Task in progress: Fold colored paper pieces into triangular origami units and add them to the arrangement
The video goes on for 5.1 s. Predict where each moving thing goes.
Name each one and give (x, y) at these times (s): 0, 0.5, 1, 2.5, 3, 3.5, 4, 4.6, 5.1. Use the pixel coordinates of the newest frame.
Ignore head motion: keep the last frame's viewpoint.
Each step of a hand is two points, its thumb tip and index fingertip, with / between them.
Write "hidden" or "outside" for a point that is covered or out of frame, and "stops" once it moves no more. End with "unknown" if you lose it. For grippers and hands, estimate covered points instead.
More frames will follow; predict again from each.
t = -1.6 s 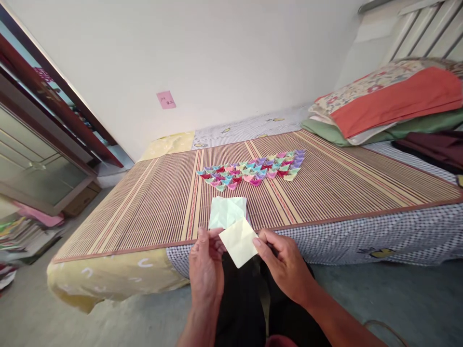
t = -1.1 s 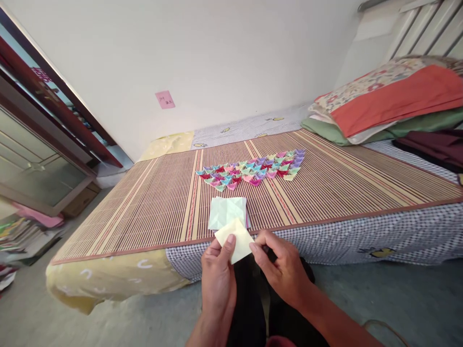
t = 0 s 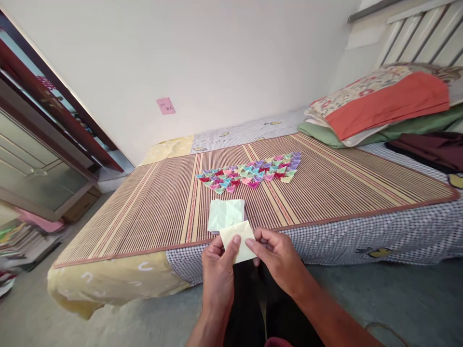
pale yellow origami paper: (239, 242) (240, 236) (241, 241) (249, 258) (252, 262) stops
left hand: (238, 236)/(239, 230) (236, 236)/(236, 229) (239, 234)/(239, 233) (251, 244)/(250, 258) (258, 252)/(254, 259) (260, 252)/(256, 263) (261, 256)/(257, 272) (259, 257)/(248, 267) (258, 253)/(241, 260)
right hand: (244, 240)/(251, 252) (244, 233)/(251, 250) (253, 242)/(242, 242) (256, 239)/(256, 242) (258, 239)/(259, 245) (255, 247)/(257, 250) (252, 244)/(264, 258) (254, 242)/(260, 258) (256, 241)/(265, 257)

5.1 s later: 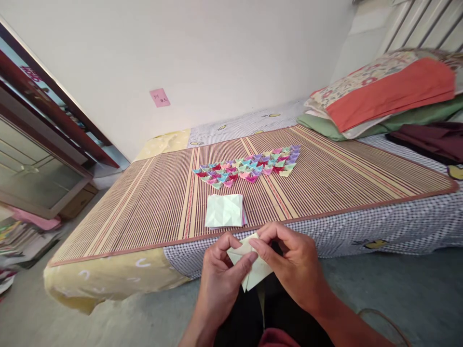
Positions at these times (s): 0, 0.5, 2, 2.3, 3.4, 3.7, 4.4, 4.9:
pale yellow origami paper: (250, 261) (252, 261) (250, 257) (250, 256) (254, 261) (245, 254) (255, 235) (248, 250)
left hand: (256, 250)/(239, 257) (260, 251)/(246, 243) (258, 250)/(251, 254) (252, 246)/(251, 249) (263, 255)/(256, 262) (250, 244)/(248, 246) (233, 235)/(255, 234) (245, 241)/(245, 234)
right hand: (254, 238)/(263, 254) (254, 237)/(262, 237) (246, 249)/(255, 254) (248, 245)/(265, 258) (252, 236)/(258, 250) (253, 244)/(266, 256) (256, 238)/(249, 237) (272, 245)/(256, 237)

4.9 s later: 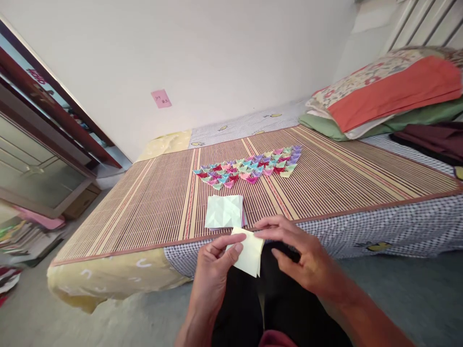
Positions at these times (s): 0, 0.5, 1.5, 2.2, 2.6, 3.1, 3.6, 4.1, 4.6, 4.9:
pale yellow origami paper: (247, 252) (247, 243) (252, 258) (254, 250) (257, 255) (257, 255) (264, 259) (261, 256) (257, 253) (256, 255)
left hand: (243, 243)/(244, 236) (250, 255)/(255, 248) (228, 229)/(259, 252) (256, 245)/(265, 259) (263, 253)/(269, 270) (266, 254)/(266, 274) (267, 254)/(271, 279) (268, 258)/(264, 279) (265, 253)/(263, 269) (265, 255)/(260, 271)
right hand: (271, 247)/(254, 239) (259, 241)/(265, 254) (247, 266)/(243, 275) (258, 247)/(262, 247) (261, 247)/(266, 254) (263, 247)/(263, 248) (264, 252)/(273, 261) (263, 251)/(274, 260) (263, 247)/(271, 258) (261, 248)/(269, 260)

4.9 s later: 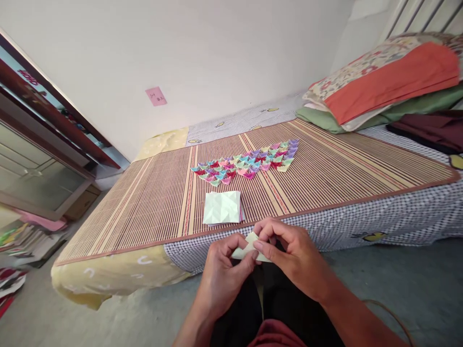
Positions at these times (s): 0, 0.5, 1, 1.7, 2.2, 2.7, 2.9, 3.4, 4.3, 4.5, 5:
pale yellow origami paper: (251, 248) (251, 249) (254, 249) (255, 241) (246, 238) (248, 237) (247, 238) (246, 242) (245, 251) (250, 250) (252, 253)
left hand: (260, 248)/(255, 263) (261, 250)/(251, 257) (261, 246)/(244, 237) (253, 243)/(252, 252) (248, 238)/(244, 248) (248, 239)/(245, 248) (247, 238)/(242, 249) (251, 242)/(246, 251) (253, 248)/(253, 262) (247, 250)/(260, 248) (244, 249)/(248, 263)
right hand: (256, 242)/(264, 252) (255, 241)/(264, 254) (255, 239)/(260, 240) (258, 230)/(259, 224) (251, 244)/(250, 233) (249, 243)/(255, 253) (251, 241)/(259, 254) (262, 236)/(274, 254) (254, 242)/(260, 252) (262, 245)/(259, 253) (268, 243)/(259, 252)

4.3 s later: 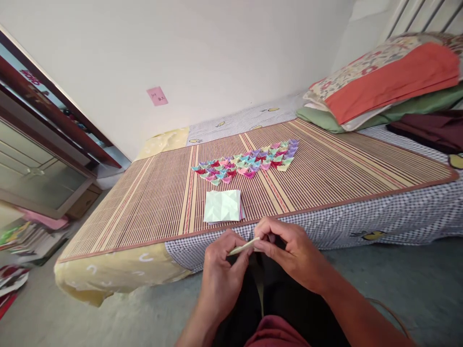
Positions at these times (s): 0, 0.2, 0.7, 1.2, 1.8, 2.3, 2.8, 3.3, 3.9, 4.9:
pale yellow origami paper: (245, 247) (250, 246) (252, 249) (245, 254) (239, 239) (242, 242) (248, 245) (247, 244) (247, 243) (243, 242)
left hand: (253, 245)/(253, 258) (246, 247)/(260, 245) (244, 245)/(248, 259) (252, 247)/(247, 244) (244, 236)/(243, 235) (244, 236)/(251, 241) (254, 239)/(258, 240) (253, 237)/(257, 234) (252, 238)/(256, 236) (248, 241)/(252, 238)
right hand: (254, 239)/(260, 248) (262, 241)/(258, 248) (267, 239)/(259, 247) (261, 239)/(253, 240) (253, 237)/(252, 240) (252, 238)/(257, 243) (255, 237)/(260, 240) (256, 236)/(253, 232) (256, 237)/(253, 232) (256, 237)/(250, 234)

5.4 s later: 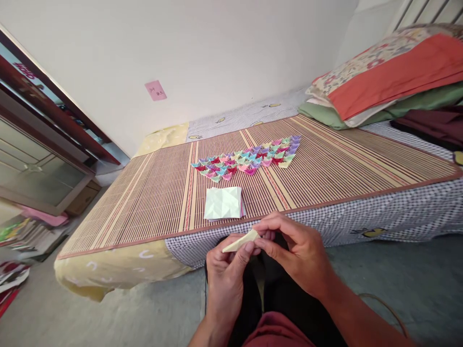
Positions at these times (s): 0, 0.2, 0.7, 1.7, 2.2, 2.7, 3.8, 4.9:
pale yellow origami paper: (244, 241) (244, 240) (250, 244) (252, 245) (245, 240) (244, 237) (247, 245) (247, 252)
left hand: (253, 241)/(258, 241) (251, 240)/(257, 242) (256, 241)/(261, 246) (252, 239)/(255, 266) (248, 237)/(249, 248) (243, 234)/(245, 245) (254, 241)/(256, 262) (256, 248)/(254, 270)
right hand: (257, 237)/(255, 232) (259, 237)/(253, 237) (258, 234)/(267, 244) (255, 233)/(261, 243) (253, 242)/(258, 240) (249, 245)/(255, 256) (257, 234)/(256, 251) (256, 241)/(250, 248)

